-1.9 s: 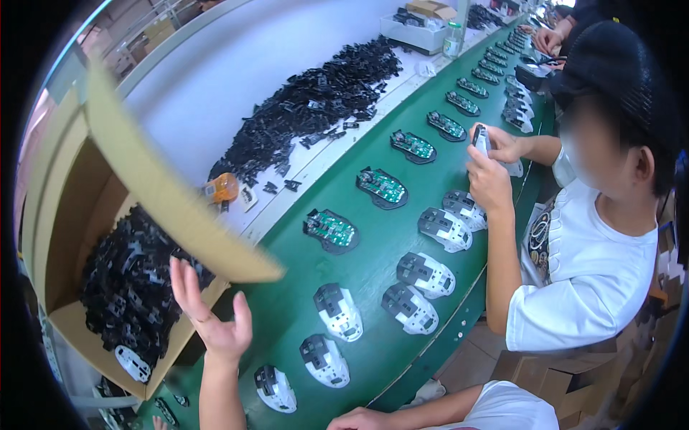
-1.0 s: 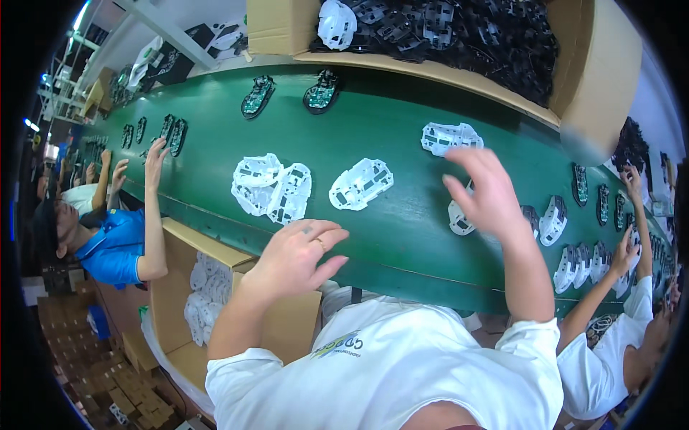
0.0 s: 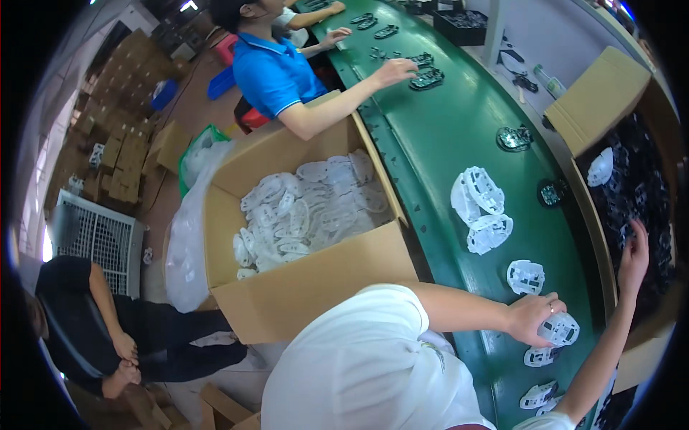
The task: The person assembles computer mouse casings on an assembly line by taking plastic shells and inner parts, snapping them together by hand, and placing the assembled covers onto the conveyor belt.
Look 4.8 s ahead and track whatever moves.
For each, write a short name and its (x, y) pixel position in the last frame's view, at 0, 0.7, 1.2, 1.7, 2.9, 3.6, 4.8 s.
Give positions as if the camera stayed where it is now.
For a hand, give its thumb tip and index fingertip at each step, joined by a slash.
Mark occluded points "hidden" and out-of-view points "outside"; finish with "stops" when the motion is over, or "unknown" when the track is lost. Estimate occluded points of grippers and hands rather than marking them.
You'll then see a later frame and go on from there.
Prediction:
white mouse shell: (559, 328) (555, 339) (583, 329) (562, 328) (562, 324) (560, 340) (518, 341)
black plastic button piece: hidden hidden (573, 365) (569, 344) (563, 321) (563, 344) (535, 332)
left hand: (543, 345)/(562, 309) (538, 352)/(565, 315) (572, 345)/(577, 319) (552, 347)/(570, 322) (556, 341)/(587, 285) (563, 336)/(578, 315) (571, 313)/(546, 325)
right hand: (632, 242)/(632, 224) (646, 248)/(648, 245) (584, 377)/(592, 363) (568, 351)/(581, 332) (557, 333)/(567, 317) (545, 352)/(572, 343) (539, 331)/(511, 320)

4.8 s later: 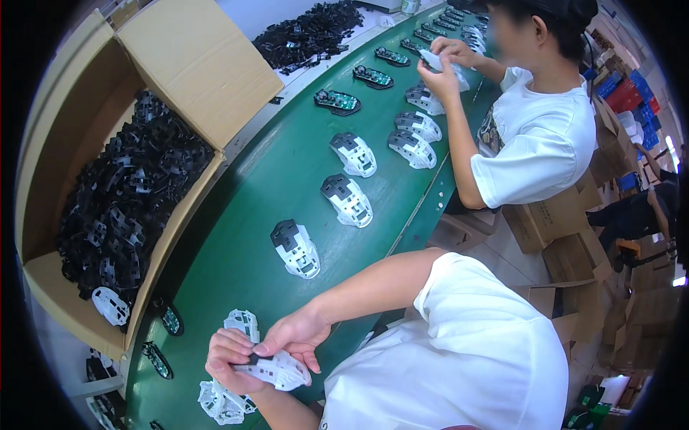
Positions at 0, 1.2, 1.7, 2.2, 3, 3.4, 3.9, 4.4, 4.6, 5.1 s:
white mouse shell: (276, 371) (331, 279) (328, 260) (315, 235) (309, 247) (321, 239) (353, 203) (362, 183) stops
white mouse shell: (241, 326) (241, 326) (241, 326) (241, 326) (241, 326) (241, 326) (241, 326) (241, 326) (241, 326) (253, 312)
black plastic button piece: (256, 358) (339, 282) (329, 263) (316, 237) (314, 236) (321, 235) (334, 197) (341, 181) stops
left hand: (209, 363)/(241, 362) (300, 324)/(277, 298) (289, 321)/(283, 309) (275, 295)/(278, 298) outside/(130, 367) (154, 385)/(94, 332) (203, 303)/(155, 277) (271, 269)/(241, 250) (349, 256)/(328, 232) (270, 328)/(255, 311)
right hand: (254, 347)/(268, 373) (307, 321)/(286, 290) (320, 312)/(289, 281) (302, 261)/(294, 271) (300, 242)/(290, 251) (307, 236)/(295, 239) (321, 186)/(319, 185) (297, 180)/(286, 170) (239, 154)/(225, 152) (204, 170)/(208, 162)

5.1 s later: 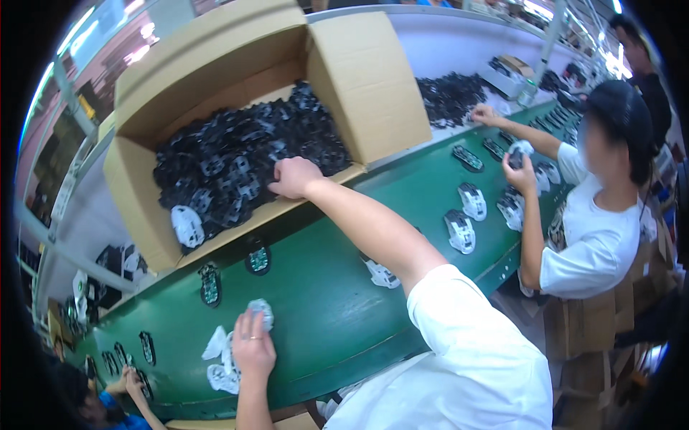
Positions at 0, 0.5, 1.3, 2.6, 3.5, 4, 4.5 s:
white mouse shell: (259, 315) (284, 287) (317, 283) (315, 324) (315, 297) (309, 302) (329, 289)
black plastic button piece: hidden (328, 255) (333, 278) (318, 311) (324, 307) (318, 313) (324, 278)
left hand: (265, 333)/(261, 314) (292, 300)/(276, 273) (344, 297)/(320, 266) (293, 289)/(314, 310) (326, 317)/(323, 293) (316, 318)/(316, 300) (297, 291)/(284, 281)
right hand: (275, 186)/(281, 181) (326, 254)/(324, 232) (357, 265)/(349, 260) (332, 303)/(326, 324) (331, 321)/(342, 297) (332, 324)/(334, 301) (338, 276)/(341, 264)

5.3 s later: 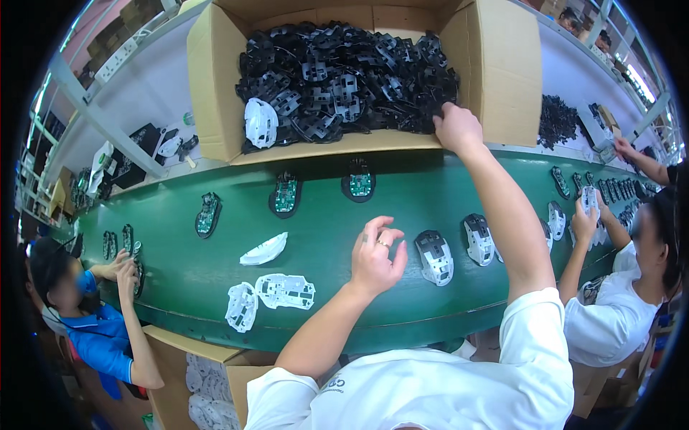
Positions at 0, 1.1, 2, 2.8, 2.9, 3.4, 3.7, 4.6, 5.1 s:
white mouse shell: (264, 249) (398, 233) (392, 236) (387, 253) (386, 252) (390, 265) (372, 289) (388, 264) (382, 281)
black plastic button piece: hidden (428, 246) (419, 230) (398, 254) (397, 253) (386, 252) (370, 270) (385, 270) (381, 292)
left hand: (401, 243)/(399, 236) (390, 226)/(384, 198) (408, 255)/(387, 214) (409, 278)/(388, 220) (414, 278)/(389, 219) (384, 252)/(393, 232) (364, 239)/(379, 259) (380, 271)/(380, 248) (371, 289)/(375, 263)
right hand: (440, 117)/(448, 115) (430, 257)/(435, 226) (420, 242)/(430, 218) (408, 260)/(404, 235) (403, 263)/(402, 235) (390, 268)/(394, 233) (383, 264)/(363, 275) (374, 285)/(394, 263) (367, 287)/(389, 274)

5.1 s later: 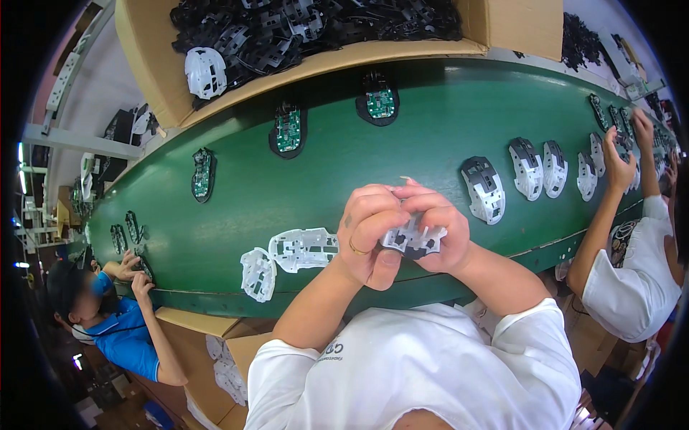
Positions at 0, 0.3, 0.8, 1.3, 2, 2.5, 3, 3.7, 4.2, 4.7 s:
white mouse shell: (413, 235) (413, 197) (443, 219) stops
white mouse shell: (304, 248) (308, 247) (314, 245) (302, 155) (374, 180) (375, 188) (382, 194) (368, 220) (329, 258) (332, 266)
black plastic button piece: (413, 250) (395, 186) (434, 200) stops
black plastic button piece: hidden hidden hidden (399, 5) (398, 181) (413, 166) (400, 186) (367, 196) (335, 232) (340, 237)
left hand: (400, 250)/(403, 213) (327, 212)/(314, 185) (329, 262)/(302, 214) (267, 150)/(316, 114) (344, 173)/(379, 149) (372, 207)/(366, 155) (371, 199)/(386, 160) (356, 224)/(359, 159) (291, 200)/(324, 231) (264, 214)/(325, 241)
right hand: (394, 240)/(422, 224) (405, 213)/(425, 158) (396, 32)/(392, 17) outside (404, 173)/(396, 148) (416, 174)/(414, 138) (406, 197)/(395, 156) (379, 200)/(360, 202) (345, 231)/(322, 246) (341, 238)/(324, 265)

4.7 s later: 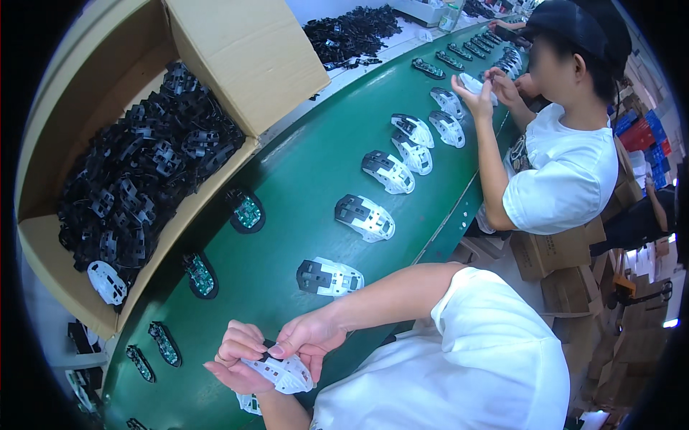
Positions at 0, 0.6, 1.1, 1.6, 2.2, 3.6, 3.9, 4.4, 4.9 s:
white mouse shell: (281, 372) (280, 320) (275, 345) (273, 348) (290, 336) stops
white mouse shell: (249, 401) (249, 401) (249, 401) (249, 401) (249, 401) (240, 313) (243, 320) (254, 322) (253, 323)
black plastic button piece: (270, 348) (261, 336) (256, 372) (261, 372) (249, 349) stops
left hand: (203, 366)/(257, 360) (271, 348)/(257, 312) (281, 366)/(274, 339) (276, 370)/(274, 345) (251, 386)/(218, 374) (239, 347)/(214, 289) (225, 345)/(219, 283) (248, 346)/(239, 284) (263, 339)/(240, 289)
right hand: (269, 350)/(279, 373) (290, 343)/(276, 315) (301, 357)/(275, 331) (295, 352)/(277, 339) (209, 212)/(204, 195) (278, 333)/(247, 289) (272, 341)/(247, 293) (280, 343)/(255, 291) (282, 344)/(257, 294)

